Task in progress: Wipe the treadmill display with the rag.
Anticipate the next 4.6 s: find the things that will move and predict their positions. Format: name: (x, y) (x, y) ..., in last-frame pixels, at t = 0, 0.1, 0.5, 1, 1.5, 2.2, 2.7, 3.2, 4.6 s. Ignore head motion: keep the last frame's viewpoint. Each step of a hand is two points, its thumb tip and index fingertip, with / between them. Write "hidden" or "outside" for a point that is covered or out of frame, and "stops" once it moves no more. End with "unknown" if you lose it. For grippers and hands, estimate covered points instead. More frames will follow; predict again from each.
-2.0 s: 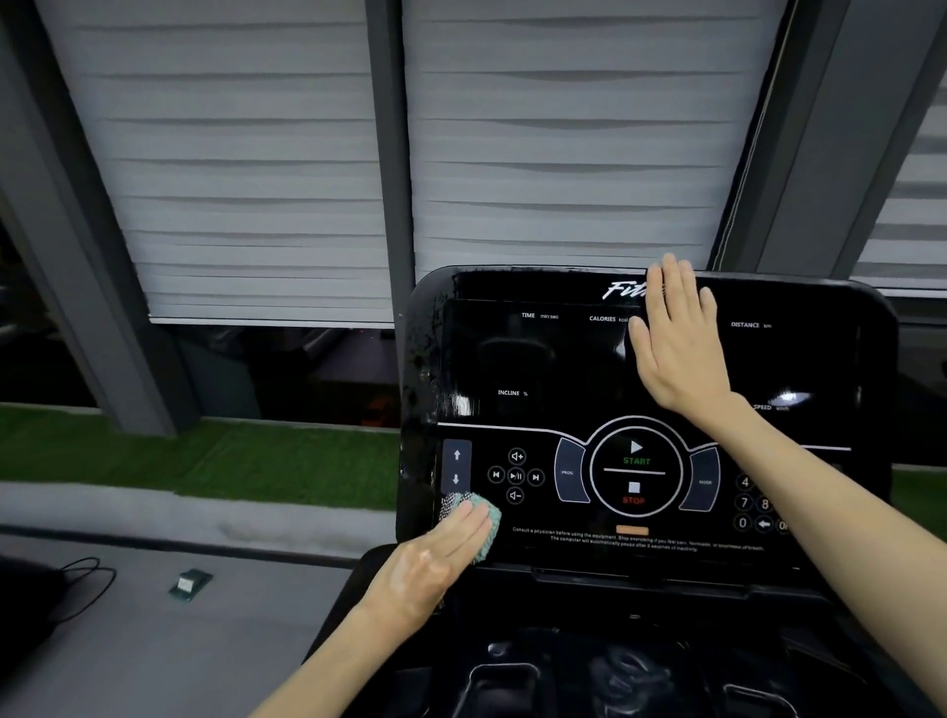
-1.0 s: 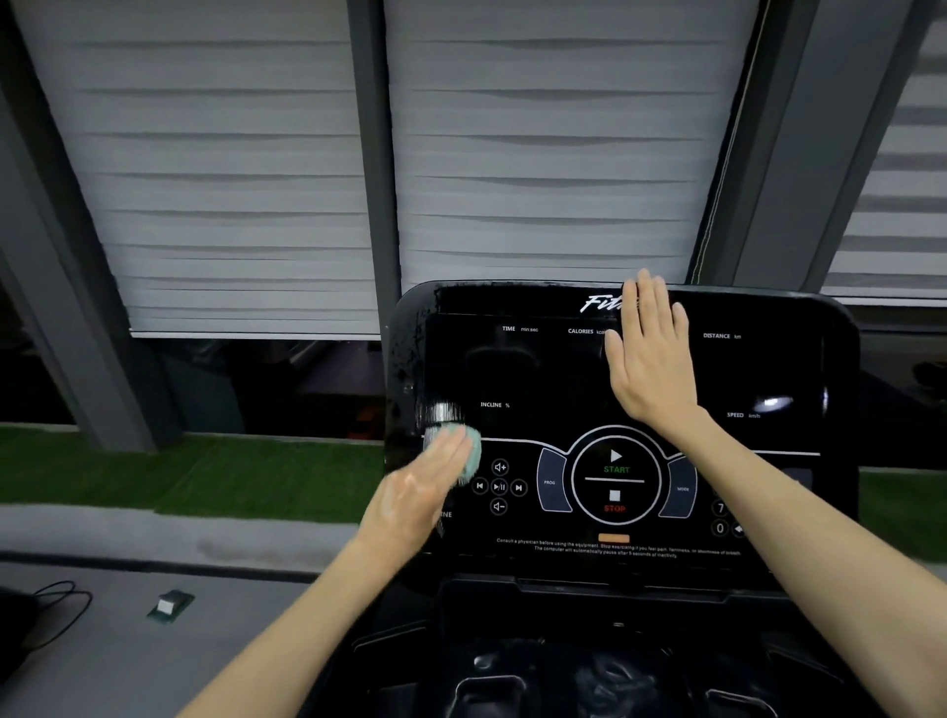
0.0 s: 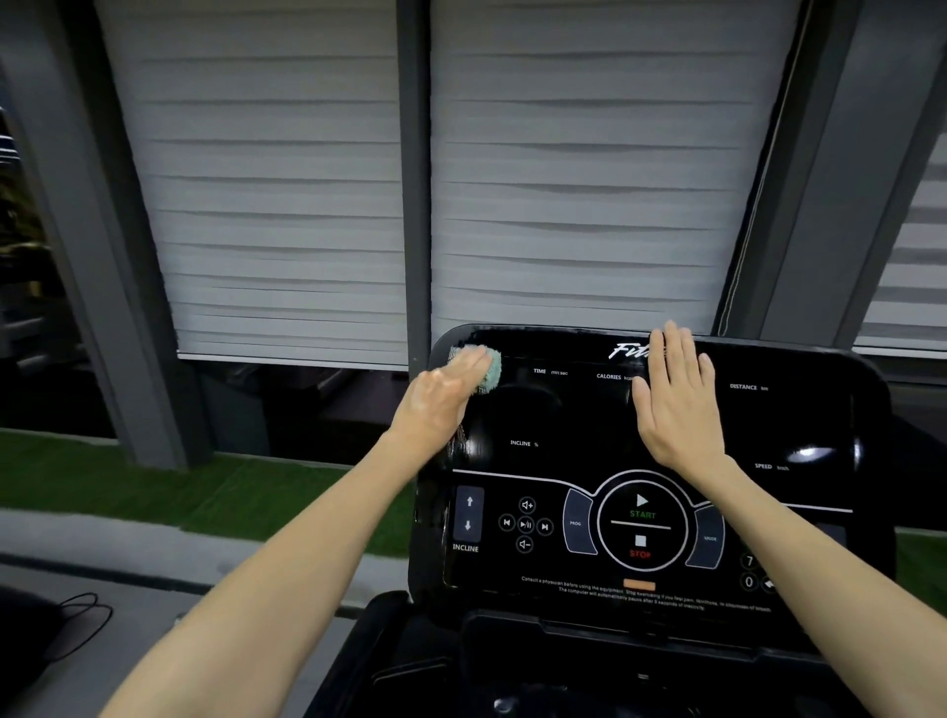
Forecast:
green mesh-edged rag: (479, 367) (475, 406) (464, 575) (483, 337) (459, 420) (455, 346) (443, 511) (457, 401) (443, 609)
left hand: (440, 399)/(487, 362) (438, 436)/(485, 397) (415, 629)/(479, 580) (439, 351)/(484, 326) (421, 453)/(469, 408) (412, 371)/(459, 338) (403, 542)/(453, 500) (413, 434)/(461, 395) (390, 653)/(454, 603)

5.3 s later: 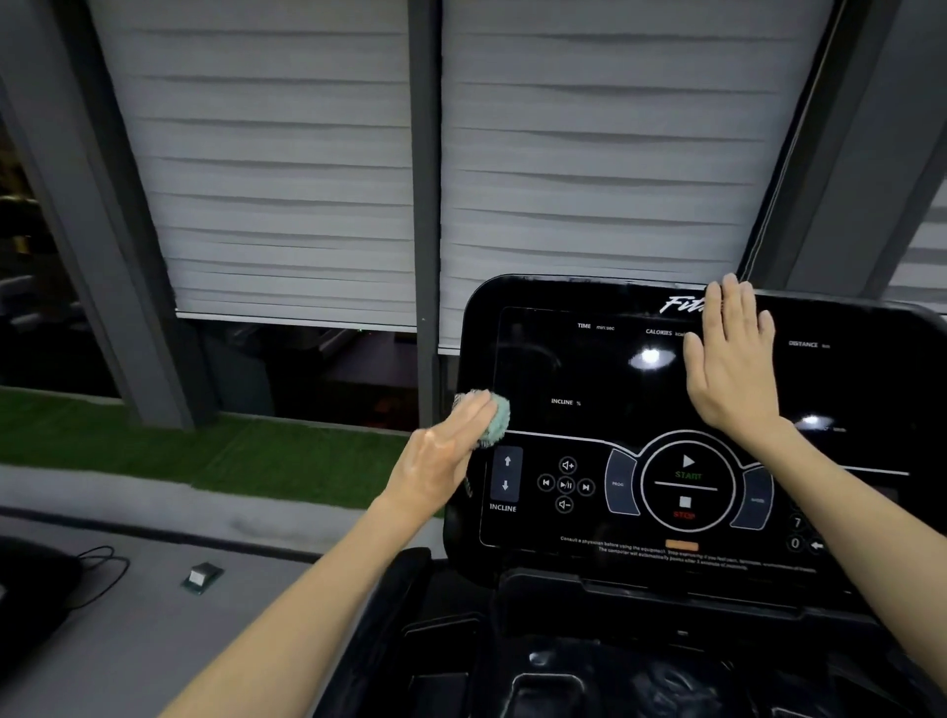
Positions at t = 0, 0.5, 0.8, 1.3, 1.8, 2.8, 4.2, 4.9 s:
green mesh-edged rag: (487, 416) (504, 352) (527, 278) (595, 273) (594, 286) (614, 304) (521, 272) (599, 276)
left hand: (458, 446)/(491, 403) (463, 382)/(511, 336) (494, 297)/(519, 273) (572, 290)/(590, 258) (603, 310)/(604, 275) (627, 264)/(617, 249) (525, 349)/(509, 301) (523, 353)/(509, 306)
right hand: (695, 334)/(717, 290) (692, 336)/(714, 292) (692, 336)/(714, 291) (683, 320)/(685, 291) (613, 305)/(613, 284) (619, 337)/(614, 267) (528, 292)/(519, 266) (612, 303)/(597, 267)

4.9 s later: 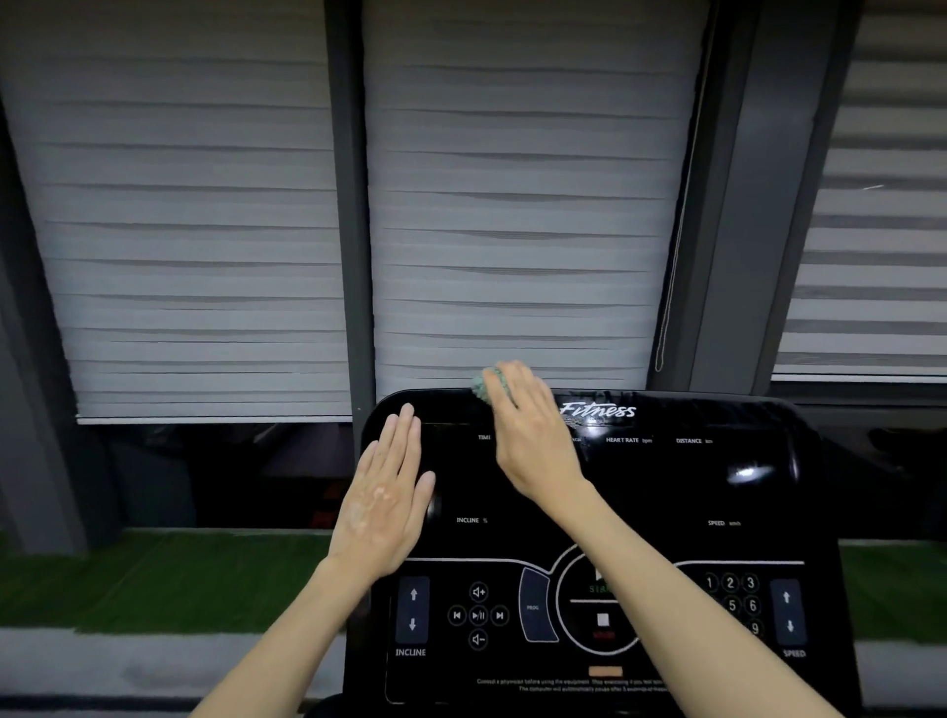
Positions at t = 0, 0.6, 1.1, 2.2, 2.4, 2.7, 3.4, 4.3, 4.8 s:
green mesh-edged rag: (496, 386) (441, 387) (686, 389) (784, 396) (711, 391) (617, 384) (643, 392) (600, 511) (587, 642)
left hand: (425, 470)/(410, 421) (423, 465)/(408, 419) (426, 470)/(407, 420) (431, 474)/(406, 424) (451, 462)/(425, 414) (513, 438)/(497, 390) (516, 443)/(500, 395) (585, 508)/(577, 467) (626, 686)/(583, 620)
right hand: (510, 412)/(494, 377) (453, 415)/(429, 379) (705, 429)/(682, 379) (792, 439)/(778, 388) (720, 427)/(697, 378) (641, 419)/(609, 377) (659, 436)/(632, 378) (629, 506)/(595, 482) (606, 619)/(583, 620)

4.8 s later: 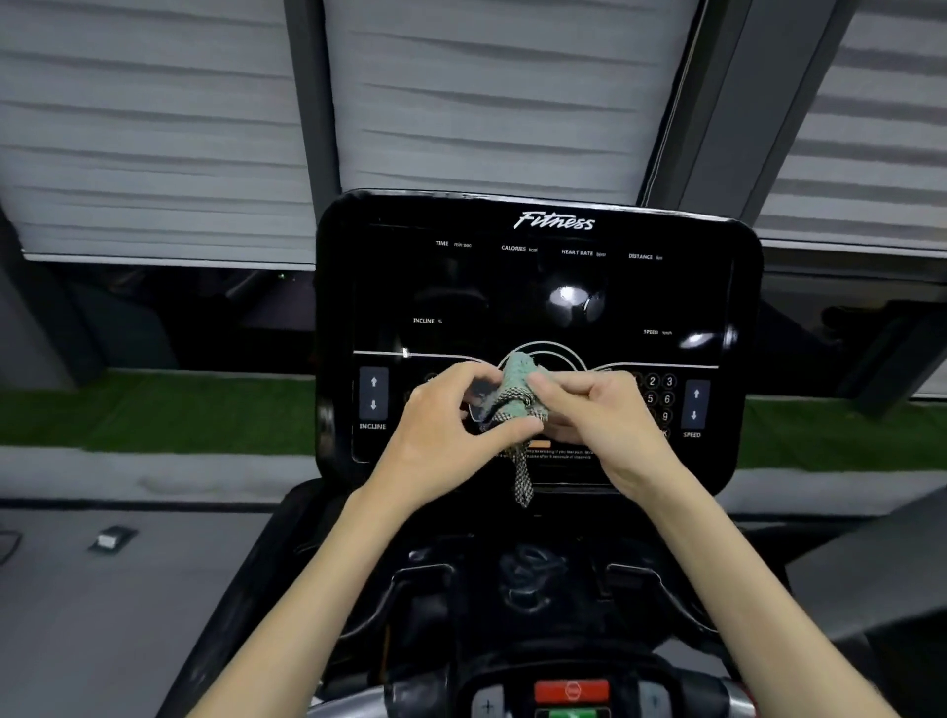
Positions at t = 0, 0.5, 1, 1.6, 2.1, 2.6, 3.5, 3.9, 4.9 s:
green mesh-edged rag: (513, 395) (505, 441) (509, 508) (508, 533) (494, 540) (493, 504) (500, 498) (493, 463) (503, 430)
left hand: (539, 419)/(514, 383) (450, 413)/(482, 407) (508, 492)/(495, 484) (508, 518)/(464, 458) (474, 549)/(467, 531) (470, 471)/(475, 471) (462, 492)/(465, 462) (412, 464)/(455, 470) (502, 484)/(497, 410)
right hand: (532, 378)/(513, 381) (547, 415)/(528, 411) (527, 515)/(535, 468) (542, 546)/(532, 494) (524, 557)/(526, 530) (534, 471)/(520, 463) (542, 445)/(544, 442) (564, 443)/(556, 461) (491, 450)/(485, 426)

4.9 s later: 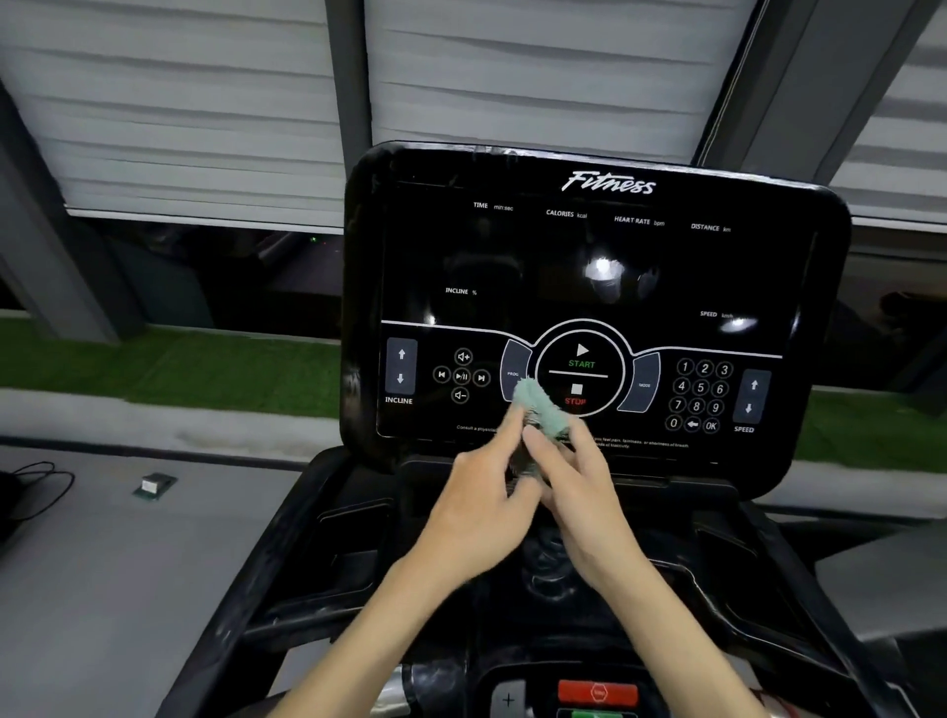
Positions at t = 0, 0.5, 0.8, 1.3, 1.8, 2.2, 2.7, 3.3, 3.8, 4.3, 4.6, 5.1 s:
green mesh-edged rag: (539, 415) (519, 414) (428, 462) (484, 475) (446, 457) (503, 476) (476, 456) (492, 469) (543, 468) (617, 475) (580, 468) (651, 475)
left hand: (535, 473)/(533, 392) (401, 395)/(388, 352) (402, 368)/(378, 319) stops
right hand: (525, 435)/(519, 408) (515, 422)/(508, 400) (430, 494)/(414, 448) (500, 486)/(481, 464) (415, 470)/(414, 446) (511, 481)/(500, 470) (433, 466)/(434, 447) (478, 484)/(469, 460) (514, 482)/(501, 467) (601, 494)/(585, 471) (551, 488)/(541, 470) (634, 503)/(621, 476)

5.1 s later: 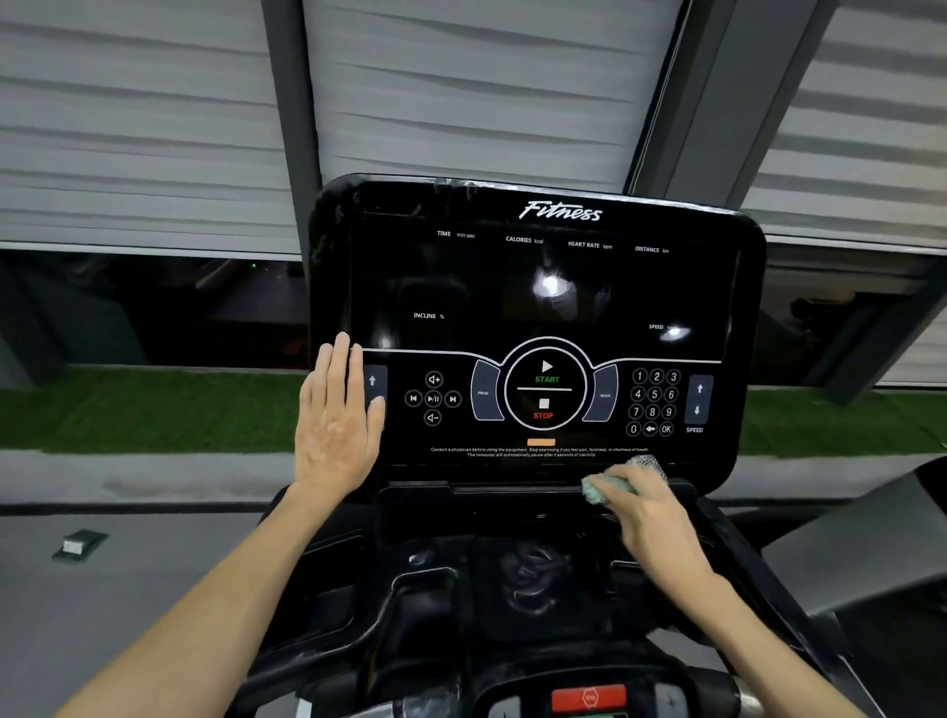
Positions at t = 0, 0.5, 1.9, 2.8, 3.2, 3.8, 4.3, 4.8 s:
green mesh-edged rag: (618, 480) (550, 475) (484, 489) (636, 478) (643, 477) (672, 488) (513, 492) (525, 495)
left hand: (374, 395)/(347, 348) (375, 395)/(346, 346) (434, 402)/(411, 356) (510, 378)/(508, 327) stops
right hand: (604, 508)/(591, 483) (516, 495)/(508, 486) (492, 513)/(471, 486) (645, 496)/(625, 477) (650, 495)/(634, 478) (680, 496)/(667, 486) (527, 504)/(507, 500) (538, 510)/(516, 501)

